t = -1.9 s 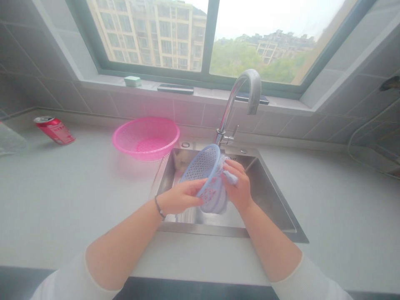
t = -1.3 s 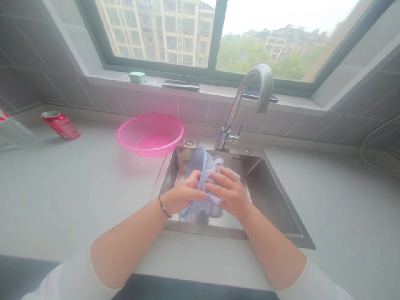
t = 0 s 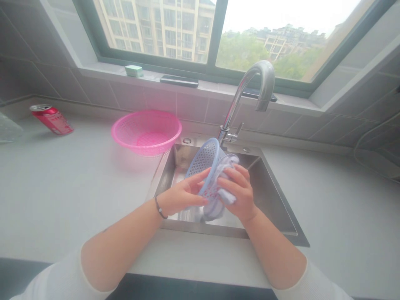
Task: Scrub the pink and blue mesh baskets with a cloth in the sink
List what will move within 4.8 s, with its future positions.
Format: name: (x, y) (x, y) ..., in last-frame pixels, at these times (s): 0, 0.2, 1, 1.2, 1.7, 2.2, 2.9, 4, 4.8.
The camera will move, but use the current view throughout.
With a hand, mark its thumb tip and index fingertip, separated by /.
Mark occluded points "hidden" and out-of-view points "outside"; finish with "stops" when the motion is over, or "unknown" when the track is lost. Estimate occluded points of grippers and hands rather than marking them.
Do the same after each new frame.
blue mesh basket: (206, 168) (204, 167) (208, 175) (207, 171) (205, 173) (209, 175) (206, 172) (209, 176) (205, 178)
lavender striped cloth: (221, 185) (219, 182) (227, 194) (224, 182) (223, 189) (222, 189) (219, 191) (225, 188) (221, 189)
left hand: (209, 204)/(216, 169) (208, 201)/(215, 168) (210, 212)/(224, 180) (210, 206)/(220, 173) (206, 213)/(217, 174) (209, 207)/(222, 182) (199, 206)/(219, 181) (199, 207)/(220, 187) (206, 204)/(217, 181)
right hand: (216, 187)/(214, 180) (213, 189)/(210, 183) (231, 172)/(227, 164) (219, 185)/(215, 177) (224, 175)/(222, 164) (219, 180)/(214, 174) (216, 185)/(209, 180) (223, 179)/(219, 171) (219, 183)/(214, 175)

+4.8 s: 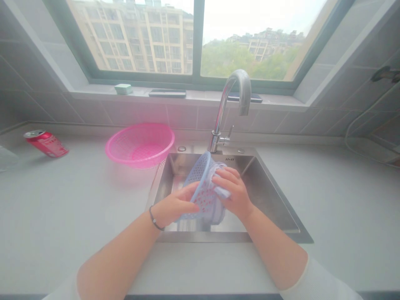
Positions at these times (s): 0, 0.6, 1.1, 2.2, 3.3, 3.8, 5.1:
blue mesh basket: (199, 184) (205, 183) (200, 195) (199, 185) (197, 180) (198, 189) (199, 189)
left hand: (203, 210)/(212, 186) (199, 216)/(210, 196) (204, 202)/(208, 186) (194, 216)/(214, 183) (196, 215)/(214, 180) (204, 217)/(212, 181) (208, 199)/(215, 186)
right hand: (215, 188)/(209, 181) (221, 179)/(217, 172) (207, 198)/(199, 196) (213, 189)/(205, 184) (211, 191)/(203, 188) (216, 176)/(214, 171) (215, 183)/(208, 179)

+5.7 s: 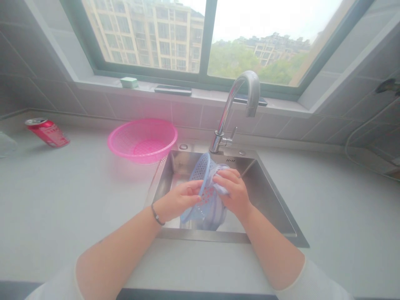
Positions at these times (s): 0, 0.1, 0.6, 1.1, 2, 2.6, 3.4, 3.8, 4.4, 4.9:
blue mesh basket: (201, 188) (199, 188) (201, 190) (197, 189) (198, 181) (197, 178) (192, 188) (195, 191) (196, 185) (189, 184)
lavender striped cloth: (219, 197) (217, 195) (221, 197) (216, 199) (212, 201) (209, 203) (216, 195) (214, 199) (215, 201) (211, 203)
left hand: (208, 200)/(218, 187) (207, 198)/(216, 185) (203, 214)/(212, 186) (203, 218)/(219, 180) (201, 215)/(214, 179) (200, 215)/(214, 178) (202, 204)/(212, 173) (196, 206)/(207, 171) (200, 211)/(215, 179) (198, 208)/(211, 175)
right hand: (218, 184)/(210, 180) (215, 189)/(206, 187) (222, 180)/(217, 176) (218, 183)/(211, 180) (213, 193)/(207, 189) (211, 197)/(202, 194) (217, 182)/(212, 177) (213, 188)/(207, 182) (218, 180)/(214, 177) (214, 178)/(216, 174)

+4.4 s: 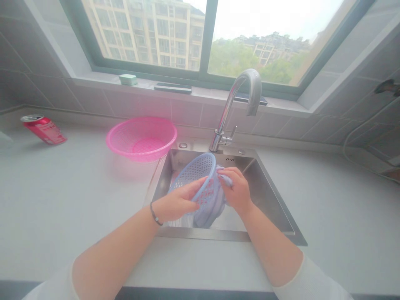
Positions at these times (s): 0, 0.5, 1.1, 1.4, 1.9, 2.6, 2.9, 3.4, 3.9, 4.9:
blue mesh basket: (196, 183) (189, 183) (193, 182) (192, 181) (202, 160) (195, 184) (197, 175) (188, 179) (191, 171) (184, 171)
lavender striped cloth: (214, 200) (211, 201) (213, 203) (208, 205) (215, 195) (216, 195) (240, 179) (204, 185) (210, 184) (209, 184)
left hand: (200, 209)/(215, 178) (198, 206)/(211, 174) (199, 209)/(215, 177) (199, 208)/(211, 176) (195, 197)/(207, 173) (198, 195)/(203, 171) (203, 204)/(211, 175) (200, 183)/(207, 174) (201, 183)/(208, 171) (202, 188)/(211, 167)
right hand: (218, 179)/(214, 176) (214, 177)/(215, 173) (215, 179)/(215, 179) (209, 188)/(207, 187) (221, 171)/(221, 173) (219, 171)/(219, 172) (252, 162)/(237, 159) (202, 192)/(201, 185) (212, 183)/(210, 173) (207, 191)/(203, 188)

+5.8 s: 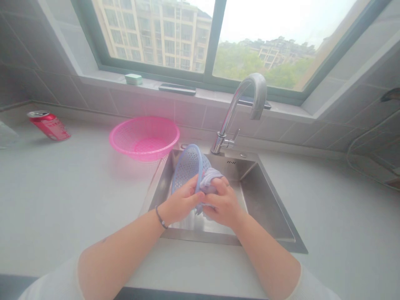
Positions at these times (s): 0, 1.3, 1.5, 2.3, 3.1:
blue mesh basket: (189, 175) (194, 178) (195, 182) (191, 178) (188, 190)
lavender striped cloth: (209, 186) (216, 195) (226, 190) (214, 194) (217, 198)
left hand: (206, 192)/(215, 175) (204, 217)/(216, 179) (204, 220)/(219, 182) (199, 215)/(213, 175) (209, 222)/(214, 181)
right hand: (206, 199)/(202, 201) (214, 191)/(210, 190) (223, 181)/(221, 180) (212, 195)/(209, 195) (216, 196)/(213, 197)

